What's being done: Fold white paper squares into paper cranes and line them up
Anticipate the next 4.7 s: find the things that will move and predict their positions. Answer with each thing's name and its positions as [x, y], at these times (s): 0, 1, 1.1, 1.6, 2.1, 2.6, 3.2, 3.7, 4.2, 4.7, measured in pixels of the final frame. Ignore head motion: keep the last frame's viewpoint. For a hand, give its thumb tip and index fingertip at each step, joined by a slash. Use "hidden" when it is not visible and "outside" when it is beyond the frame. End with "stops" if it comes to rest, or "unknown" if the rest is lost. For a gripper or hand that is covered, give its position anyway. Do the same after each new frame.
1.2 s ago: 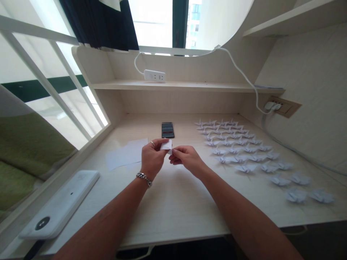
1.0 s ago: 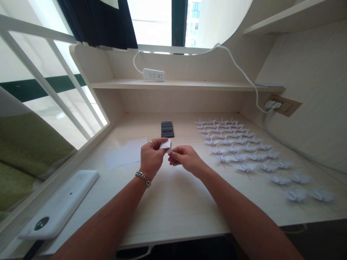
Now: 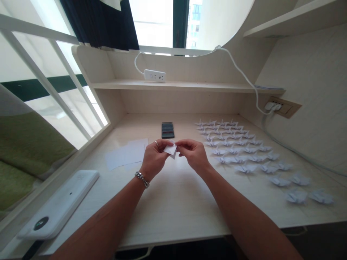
left hand: [176, 150]/[174, 145] [171, 141]/[174, 142] [172, 142]/[174, 142] [178, 150]/[175, 150] [170, 140]/[169, 143] [170, 142]/[172, 143] [175, 147]/[177, 146] stops
right hand: [176, 147]/[175, 145] [176, 143]/[176, 144] [176, 143]/[176, 144] [173, 151]/[173, 155] [174, 153]/[173, 155] [175, 147]/[175, 148] [174, 147]/[177, 149] [176, 144]/[173, 147] stops

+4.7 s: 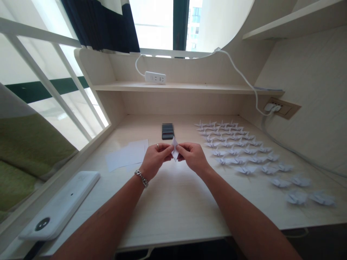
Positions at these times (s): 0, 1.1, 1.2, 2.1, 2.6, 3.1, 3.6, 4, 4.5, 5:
partly folded white origami paper: [175, 149] [177, 158] [177, 158] [178, 156] [176, 150] [177, 149] [177, 147] [180, 145] [178, 146] [177, 148]
left hand: [176, 147]/[174, 149] [180, 153]/[177, 156] [180, 153]/[177, 157] [180, 152]/[178, 153] [178, 150]/[175, 148] [180, 151]/[175, 147] [181, 151]/[174, 145] [186, 157]/[178, 147] [182, 154]/[175, 147] [181, 153]/[174, 145]
right hand: [175, 146]/[172, 148] [174, 150]/[175, 148] [175, 150]/[175, 148] [177, 144]/[176, 146] [175, 147]/[174, 147] [175, 147]/[175, 147] [176, 145]/[176, 145] [178, 143]/[179, 143] [176, 144]/[176, 145] [175, 145]/[175, 146]

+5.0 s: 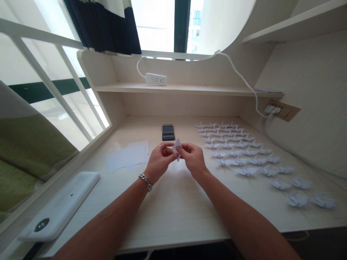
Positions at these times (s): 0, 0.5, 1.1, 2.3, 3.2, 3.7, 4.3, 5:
partly folded white origami paper: [177, 149] [181, 146] [176, 152] [173, 153] [178, 152] [174, 155] [176, 157] [176, 153]
left hand: [181, 154]/[175, 146] [181, 155]/[176, 146] [174, 150]/[172, 149] [174, 148]/[173, 151] [174, 153]/[173, 156] [173, 152]/[172, 156] [173, 150]/[172, 154] [176, 153]/[173, 155]
right hand: [175, 147]/[175, 147] [180, 143]/[180, 143] [177, 150]/[175, 147] [173, 150]/[175, 153] [174, 153]/[175, 155] [175, 153]/[173, 158] [174, 152]/[172, 157] [176, 147]/[175, 155]

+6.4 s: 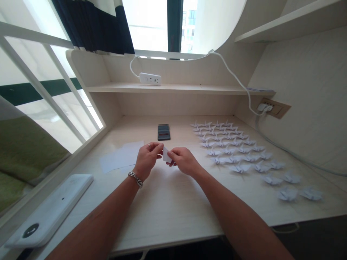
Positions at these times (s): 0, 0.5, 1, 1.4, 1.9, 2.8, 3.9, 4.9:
partly folded white origami paper: [166, 155] [165, 156] [170, 147] [169, 146] [169, 147] [169, 148] [168, 148] [169, 156]
left hand: [165, 144]/[163, 148] [167, 146]/[164, 150] [171, 152]/[166, 147] [169, 149]/[164, 147] [170, 149]/[166, 147] [172, 154]/[168, 152] [166, 148]/[165, 149] [171, 150]/[168, 152]
right hand: [167, 153]/[167, 160] [166, 152]/[165, 161] [171, 146]/[168, 151] [172, 147]/[171, 143] [171, 147]/[172, 145] [168, 150]/[169, 148] [165, 155]/[167, 149] [168, 149]/[169, 149]

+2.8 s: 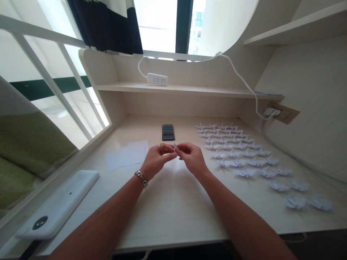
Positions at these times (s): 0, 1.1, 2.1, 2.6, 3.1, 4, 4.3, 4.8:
partly folded white origami paper: [176, 148] [174, 148] [175, 157] [175, 157] [174, 156] [177, 159] [175, 157] [172, 157]
left hand: [178, 154]/[174, 152] [173, 148]/[172, 149] [177, 150]/[174, 152] [177, 151]/[175, 149] [176, 150]/[175, 142] [178, 153]/[175, 146] [177, 151]/[174, 147] [173, 147]/[171, 150]
right hand: [174, 150]/[174, 148] [171, 155]/[173, 149] [174, 149]/[175, 149] [174, 149]/[176, 148] [175, 149]/[176, 148] [175, 150]/[177, 145] [173, 151]/[174, 151] [172, 154]/[173, 157]

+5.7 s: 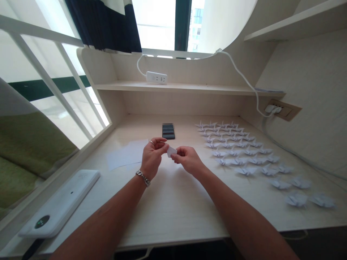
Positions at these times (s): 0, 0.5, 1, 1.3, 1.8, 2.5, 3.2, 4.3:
partly folded white origami paper: [171, 151] [175, 153] [175, 157] [175, 154] [174, 156] [175, 149] [176, 154] [174, 153]
left hand: [170, 145]/[166, 141] [174, 150]/[172, 152] [173, 152]/[173, 154] [171, 150]/[171, 153] [172, 151]/[173, 154] [174, 147]/[172, 149] [176, 152]/[175, 155] [173, 149]/[171, 152]
right hand: [171, 156]/[173, 157] [175, 151]/[174, 153] [174, 152]/[175, 154] [176, 149]/[176, 152] [176, 150]/[175, 153] [178, 146]/[178, 148] stops

